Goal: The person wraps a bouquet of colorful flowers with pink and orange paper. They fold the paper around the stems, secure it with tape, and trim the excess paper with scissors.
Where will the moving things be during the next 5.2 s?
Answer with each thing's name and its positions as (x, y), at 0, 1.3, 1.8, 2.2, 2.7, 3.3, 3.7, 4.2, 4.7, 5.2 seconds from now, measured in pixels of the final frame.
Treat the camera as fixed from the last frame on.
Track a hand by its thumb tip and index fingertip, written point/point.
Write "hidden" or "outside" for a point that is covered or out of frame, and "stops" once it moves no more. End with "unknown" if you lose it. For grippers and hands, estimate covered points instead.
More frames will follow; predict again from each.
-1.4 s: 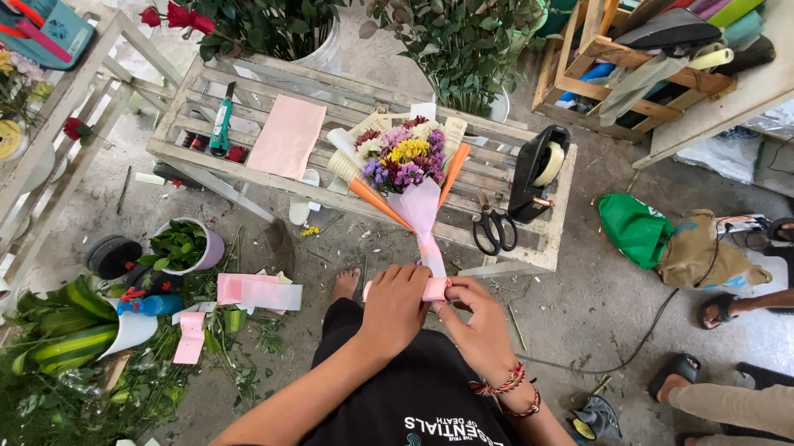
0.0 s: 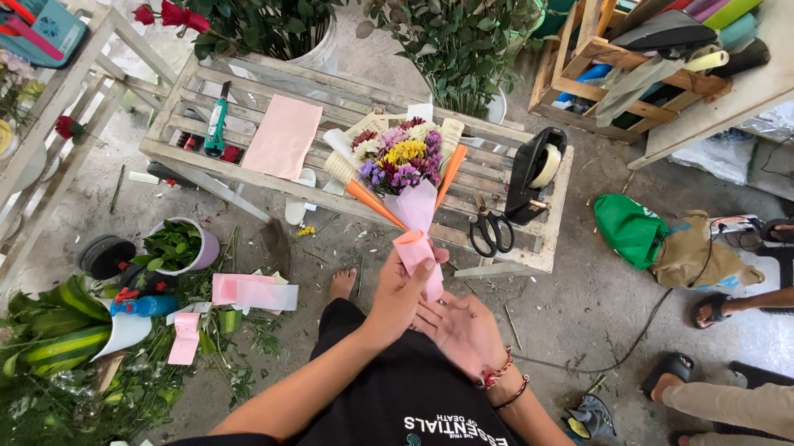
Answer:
bouquet of colorful flowers: (403, 172) (403, 172) (403, 172) (403, 172) (403, 172) (406, 168) (405, 168) (404, 166) (398, 153) (395, 154)
folded pink paper strip: (417, 260) (428, 287) (422, 291) (417, 234) (409, 229) (406, 226) (406, 224) (406, 223) (407, 214) (402, 214)
left hand: (429, 261)/(433, 250) (424, 272)/(417, 236) (411, 268)/(403, 246) (422, 246)/(404, 233) (413, 239)/(407, 239) (415, 235)/(407, 237) (417, 238)/(410, 240) (418, 238)/(410, 241) (391, 211)/(383, 204) (387, 207)/(379, 200)
right hand: (449, 303)/(424, 288) (440, 300)/(441, 298) (437, 304)/(438, 301) (426, 248)/(433, 249) (420, 238)/(430, 239) (421, 236)/(431, 236) (408, 243)/(423, 233) (414, 239)/(423, 235) (415, 237)/(420, 230) (411, 239)/(420, 226)

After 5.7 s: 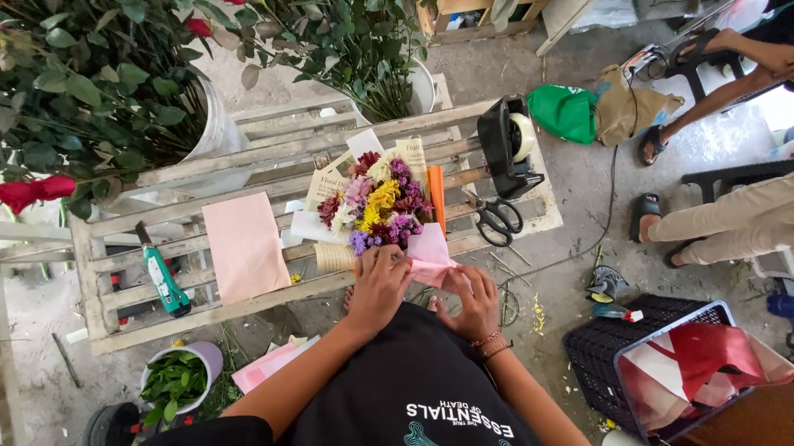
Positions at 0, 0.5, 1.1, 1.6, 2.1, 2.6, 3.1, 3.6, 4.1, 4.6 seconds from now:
bouquet of colorful flowers: (386, 213) (386, 213) (386, 212) (388, 215) (387, 215) (386, 213) (387, 212) (384, 214) (399, 214) (408, 214)
folded pink paper strip: (428, 271) (427, 268) (425, 270) (427, 264) (427, 264) (421, 261) (421, 260) (418, 259) (434, 255) (444, 252)
left hand: (415, 271)/(404, 275) (414, 271)/(404, 272) (419, 290)/(404, 278) (411, 264)/(400, 270) (408, 264)/(393, 273) (443, 285)/(445, 275) (441, 276)/(446, 271) (439, 272)/(444, 263) (458, 271)/(463, 264) (468, 265)/(472, 255)
right hand: (437, 296)/(448, 271) (440, 280)/(449, 268) (441, 276)/(448, 267) (444, 279)/(449, 267) (446, 274)/(449, 265) (449, 274)/(451, 266) (446, 275)/(453, 265) (441, 275)/(452, 262) (467, 269)/(468, 260) (473, 273)/(478, 256)

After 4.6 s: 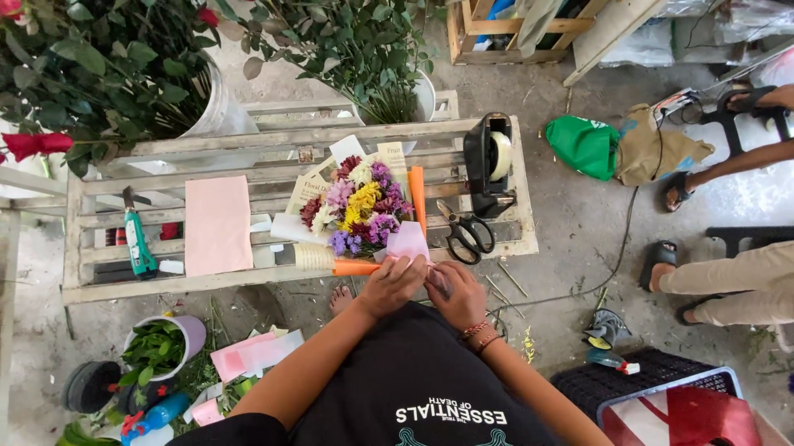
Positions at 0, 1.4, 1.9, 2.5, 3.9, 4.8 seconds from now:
folded pink paper strip: (399, 258) (433, 272) (436, 271) (414, 256) (422, 264) (434, 270)
right hand: (427, 284)/(434, 267) (505, 215)/(503, 216) (456, 266)/(452, 266) (434, 271)/(439, 266) (430, 276)/(434, 263) (425, 288)/(444, 270)

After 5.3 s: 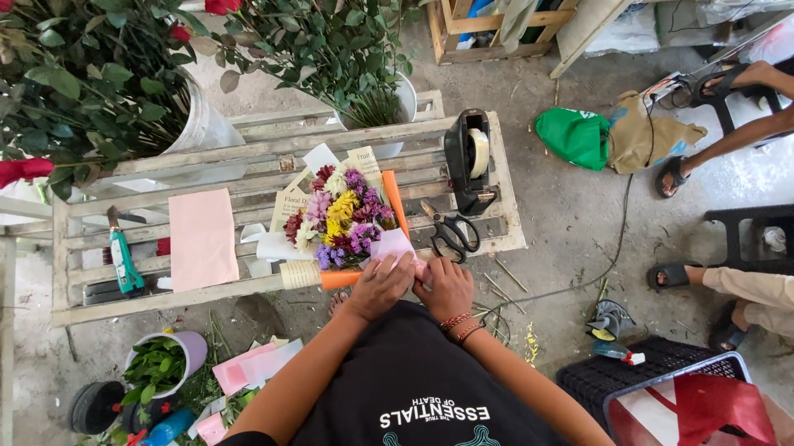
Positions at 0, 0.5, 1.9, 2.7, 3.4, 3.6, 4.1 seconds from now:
right hand: (419, 283)/(430, 270) (473, 238)/(474, 238) (419, 291)/(414, 296) (414, 278)/(405, 284) (415, 282)/(411, 281) (415, 280)/(412, 280) (410, 275)/(412, 281)

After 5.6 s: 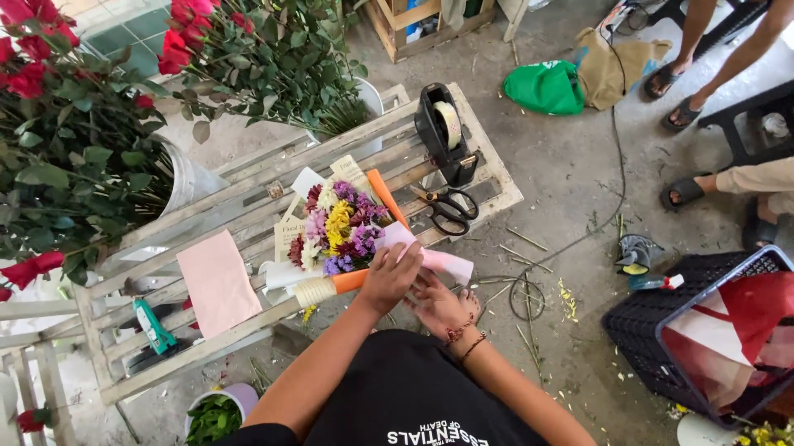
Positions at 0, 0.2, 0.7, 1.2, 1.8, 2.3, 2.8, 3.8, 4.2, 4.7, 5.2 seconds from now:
folded pink paper strip: (431, 259) (430, 260) (421, 253) (421, 259) (400, 260) stops
pale pink paper sheet: (218, 284) (218, 284) (218, 284) (218, 284) (218, 284) (218, 284) (222, 297) (416, 368) (472, 379) (424, 394) (481, 338)
left hand: (417, 258)/(416, 259) (417, 260)/(416, 260) (417, 257)/(418, 257) (410, 255)/(414, 259) (384, 267)/(379, 249) (271, 326)/(226, 318) (247, 333)/(251, 328) (404, 366)/(406, 338) (459, 374)/(452, 360) (416, 370)/(435, 421) (412, 302)/(401, 295)
right hand: (415, 299)/(415, 263) (417, 293)/(421, 269) (423, 264)/(427, 251) (433, 255)/(440, 269) (427, 280)/(428, 241) (421, 282)/(426, 257) (402, 344)/(397, 332) (440, 356)/(431, 328) (488, 335)/(490, 308) (446, 401)/(434, 378) (497, 327)/(498, 302)

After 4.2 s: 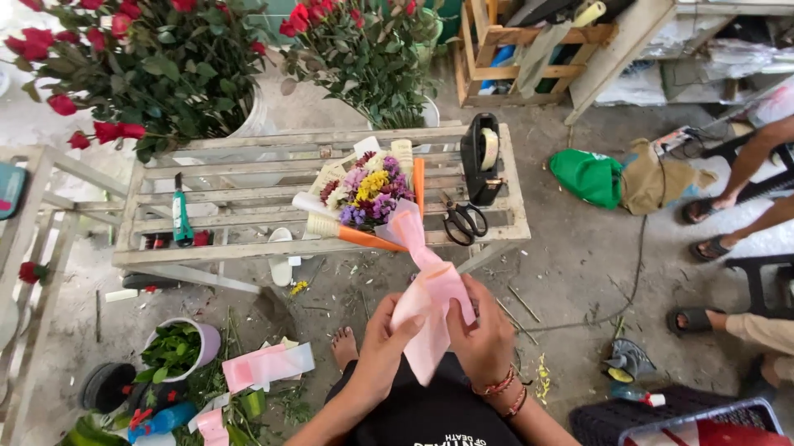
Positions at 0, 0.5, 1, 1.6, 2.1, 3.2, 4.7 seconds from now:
folded pink paper strip: (413, 237) (413, 237) (413, 237) (413, 237) (413, 237) (403, 253) (401, 249)
pale pink paper sheet: (431, 320) (387, 317) (450, 317) (510, 309) (486, 248) (442, 212) (442, 212)
left hand: (421, 316)/(419, 308) (386, 312)/(385, 357) (402, 271)/(394, 269) (409, 263)/(413, 267) (412, 264)/(415, 268) (416, 264)/(418, 265) (421, 259)/(424, 264)
right hand: (456, 302)/(466, 279) (401, 342)/(398, 320) (466, 322)/(475, 305) (525, 313)/(532, 304) (503, 255)/(510, 245) (420, 266)/(433, 251) (418, 263)/(425, 256)

